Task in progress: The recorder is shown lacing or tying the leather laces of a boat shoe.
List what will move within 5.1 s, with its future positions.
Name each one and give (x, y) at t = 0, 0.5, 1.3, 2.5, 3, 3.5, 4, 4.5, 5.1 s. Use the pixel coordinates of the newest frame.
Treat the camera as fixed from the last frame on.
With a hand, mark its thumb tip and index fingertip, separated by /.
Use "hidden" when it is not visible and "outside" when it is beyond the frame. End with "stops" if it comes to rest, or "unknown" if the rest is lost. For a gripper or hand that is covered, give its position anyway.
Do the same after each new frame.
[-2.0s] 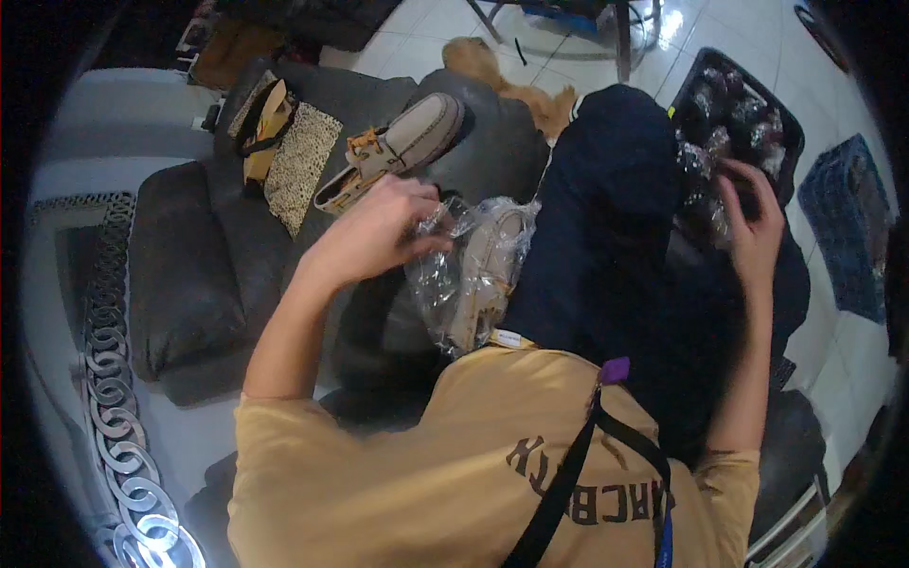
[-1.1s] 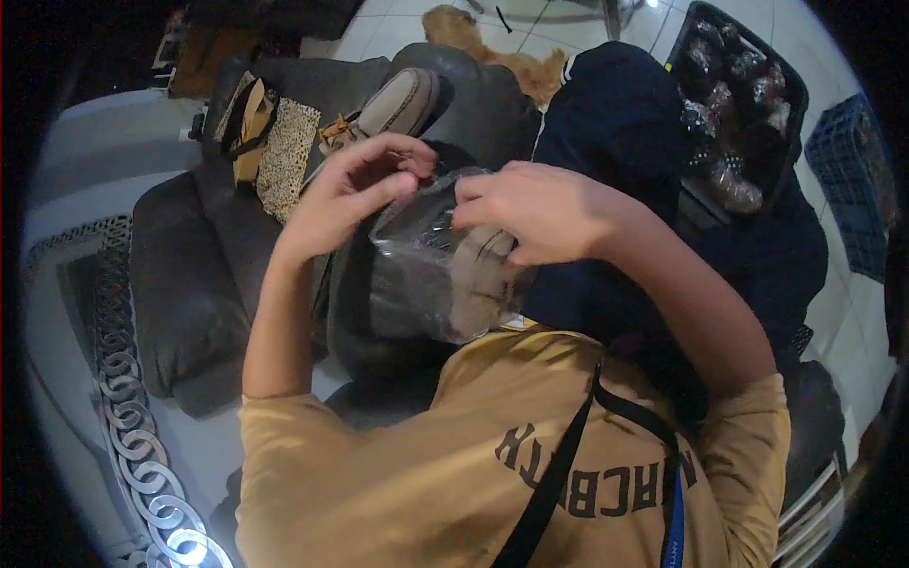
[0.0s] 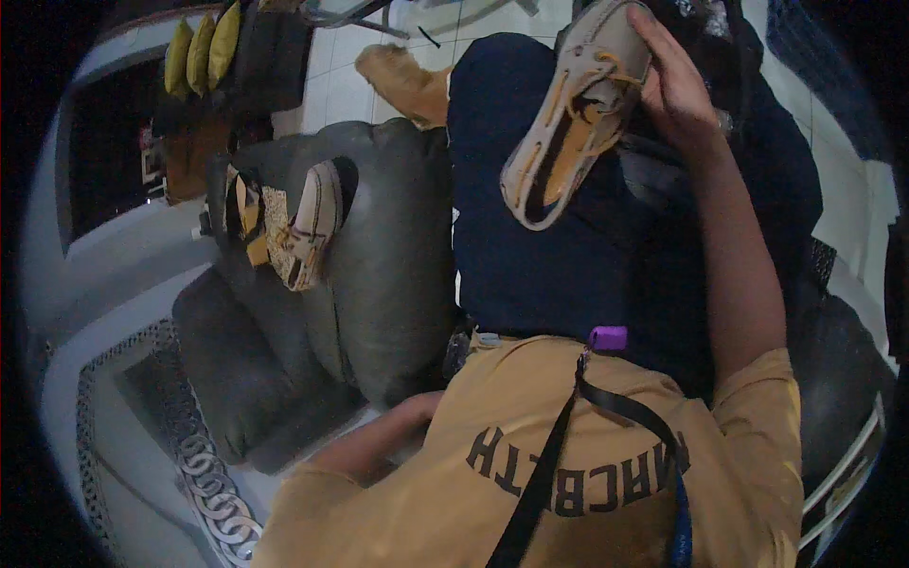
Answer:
beige boat shoe with tan leather laces: (579, 114) (548, 135) (780, 217) (778, 178) (795, 232) (799, 232) (796, 228) (785, 219) (783, 213)
left hand: (463, 413)/(478, 400) (478, 116)/(460, 111) (785, 210)/(779, 196) (771, 159)/(760, 130) (790, 213)/(789, 190) (750, 169)/(745, 170) (767, 187)/(802, 155) (784, 191)/(797, 181) (780, 191)/(783, 181)
right hand: (635, 39)/outside (574, 40)/(577, 14) (832, 196)/(834, 173) (785, 230)/(807, 223) (801, 258)/(812, 258) (838, 286)/(827, 291) (791, 266)/(799, 276) (817, 268)/(817, 277) (853, 316)/(860, 315)

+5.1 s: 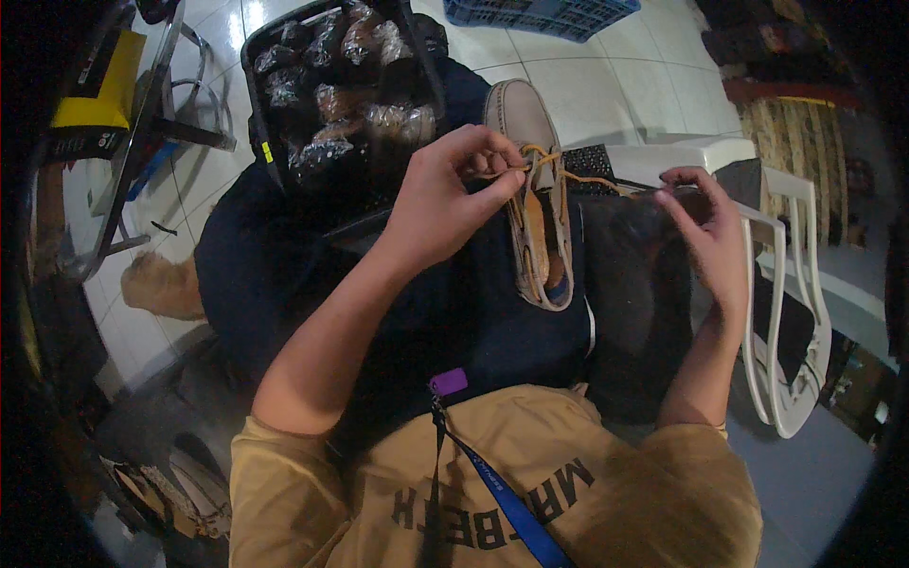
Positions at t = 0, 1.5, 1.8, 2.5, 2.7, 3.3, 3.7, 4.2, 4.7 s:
right hand: (659, 196)/(665, 186) (575, 182)/(576, 160) (571, 179)/(579, 166) (580, 185)/(588, 150) (582, 189)/(585, 150) (577, 184)/(576, 142) (570, 190)/(572, 147) (549, 199)/(550, 152) (551, 195)/(556, 165)

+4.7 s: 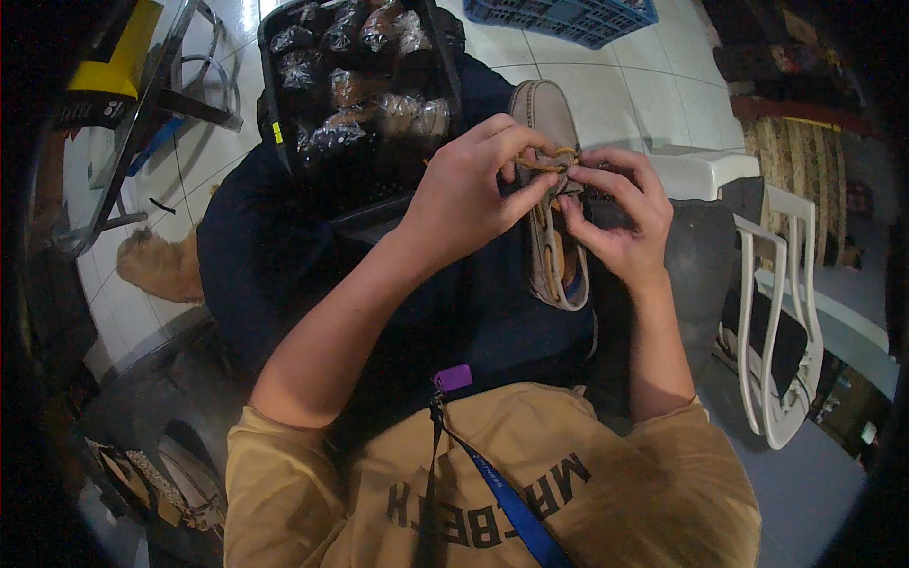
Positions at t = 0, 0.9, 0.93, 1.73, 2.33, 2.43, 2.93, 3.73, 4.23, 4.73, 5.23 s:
beige boat shoe with tan leather laces: (552, 195) (550, 202) (551, 202) (549, 194) (546, 183) (543, 176) (548, 194) stops
left hand: (545, 177)/(544, 157) (545, 169)/(539, 164) (546, 169)/(539, 163) (528, 189)/(526, 171) (585, 344)/(614, 325) (585, 273)/(600, 254) (522, 182)/(539, 166) (537, 172)/(532, 161) (543, 182)/(550, 158) (538, 162)/(535, 155) (542, 159)/(537, 155)
right hand: (567, 196)/(575, 166) (558, 206)/(567, 176) (557, 206)/(567, 176) (560, 201)/(568, 164) (574, 179)/(581, 171) (579, 180)/(584, 171) (562, 199)/(578, 171) (555, 197)/(575, 164) (590, 167)/(578, 154) (771, 104)/(728, 60) (595, 146)/(603, 126)

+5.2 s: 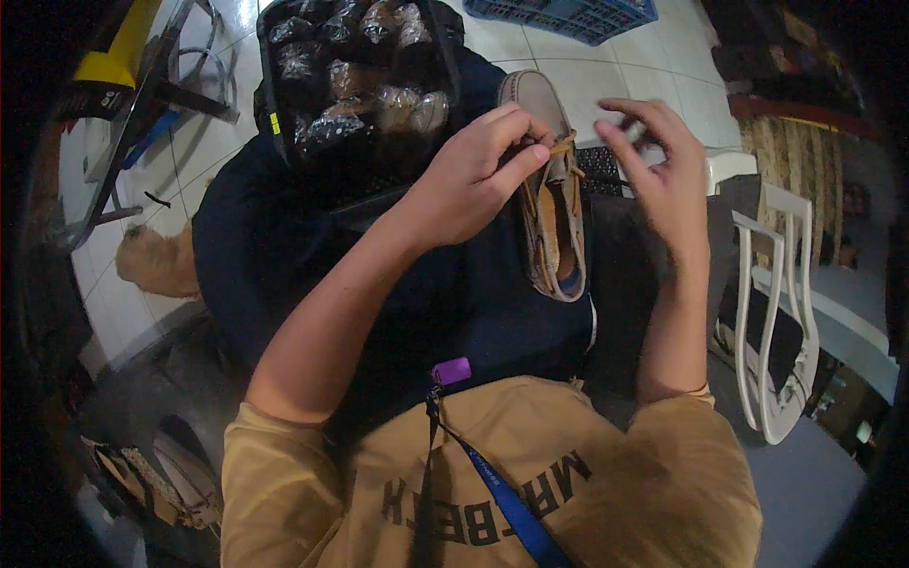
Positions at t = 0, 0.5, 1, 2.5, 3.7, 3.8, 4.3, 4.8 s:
left hand: (544, 150)/(539, 147) (545, 148)/(539, 148) (543, 151)/(538, 150) (528, 157)/(534, 137) (558, 158)/(563, 140) (555, 156)/(560, 139) (549, 153)/(553, 140) (562, 138)/(565, 120)
right hand: (596, 139)/(604, 119) (587, 154)/(597, 155) (631, 125)/(626, 124) (416, 86)/(421, 70) (566, 157)/(569, 149) (570, 154)/(569, 146) (592, 124)/(586, 110) (596, 139)/(606, 124)

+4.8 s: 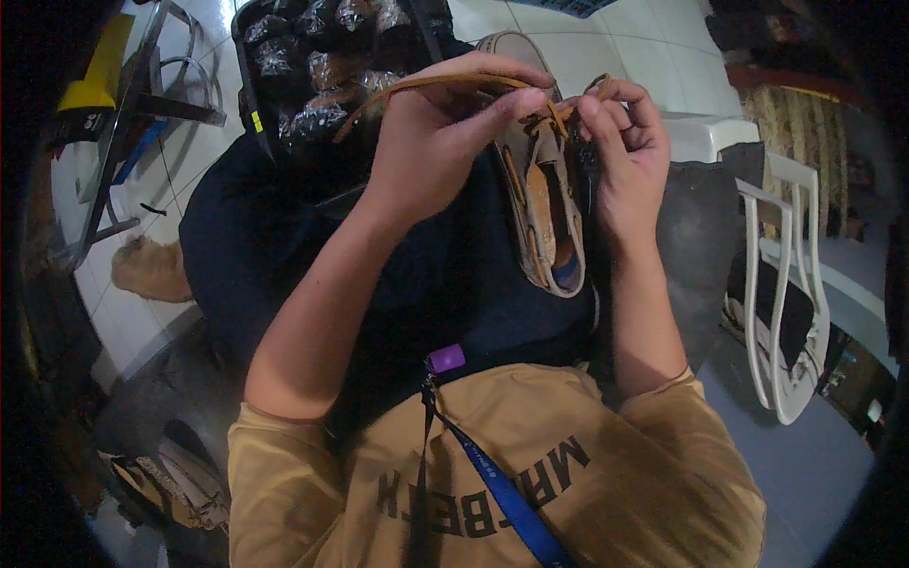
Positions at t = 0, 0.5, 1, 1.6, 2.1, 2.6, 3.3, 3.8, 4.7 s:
left hand: (539, 105)/(543, 87) (530, 135)/(531, 56) (518, 134)/(527, 67) (509, 140)/(518, 89) (512, 129)/(488, 86) (533, 133)/(520, 97) (534, 127)/(537, 103) (538, 111)/(540, 69) outside
right hand: (580, 106)/(590, 89) (580, 107)/(595, 89) (562, 142)/(589, 83) (564, 141)/(595, 93) (555, 146)/(583, 101) (551, 146)/(569, 106) (561, 119)/(568, 76) (565, 110)/(593, 64) (551, 127)/(587, 58)

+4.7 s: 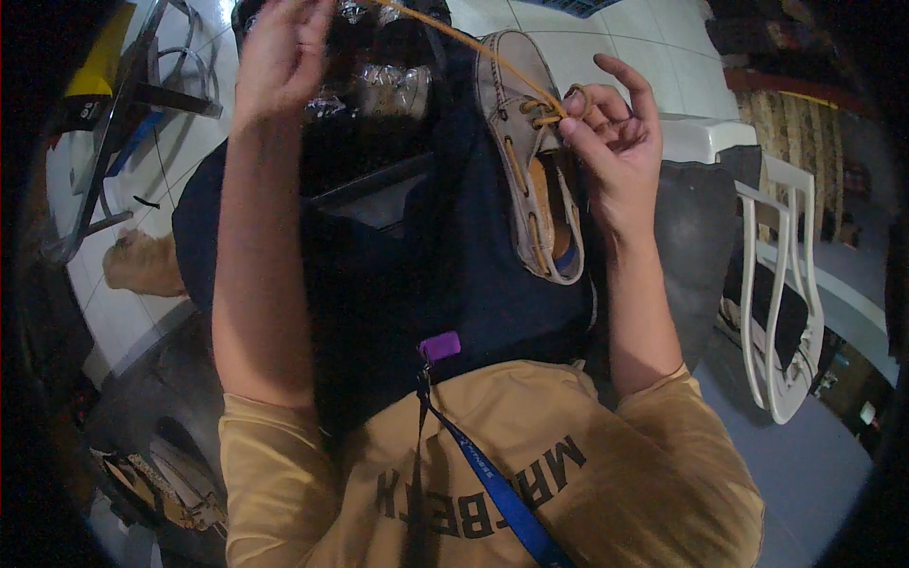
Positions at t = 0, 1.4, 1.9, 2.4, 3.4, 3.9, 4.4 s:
left hand: outside (552, 127)/(556, 105) (551, 121)/(553, 98) (542, 112)/(541, 94) (542, 115)/(534, 99) (540, 116)/(531, 102) (537, 120)/(529, 104)
right hand: (559, 122)/(597, 57) (587, 124)/(624, 62) (585, 126)/(604, 82) (671, 140)/(685, 120) (643, 122)/(634, 91) (725, 140)/(720, 113) (738, 142)/(743, 129)

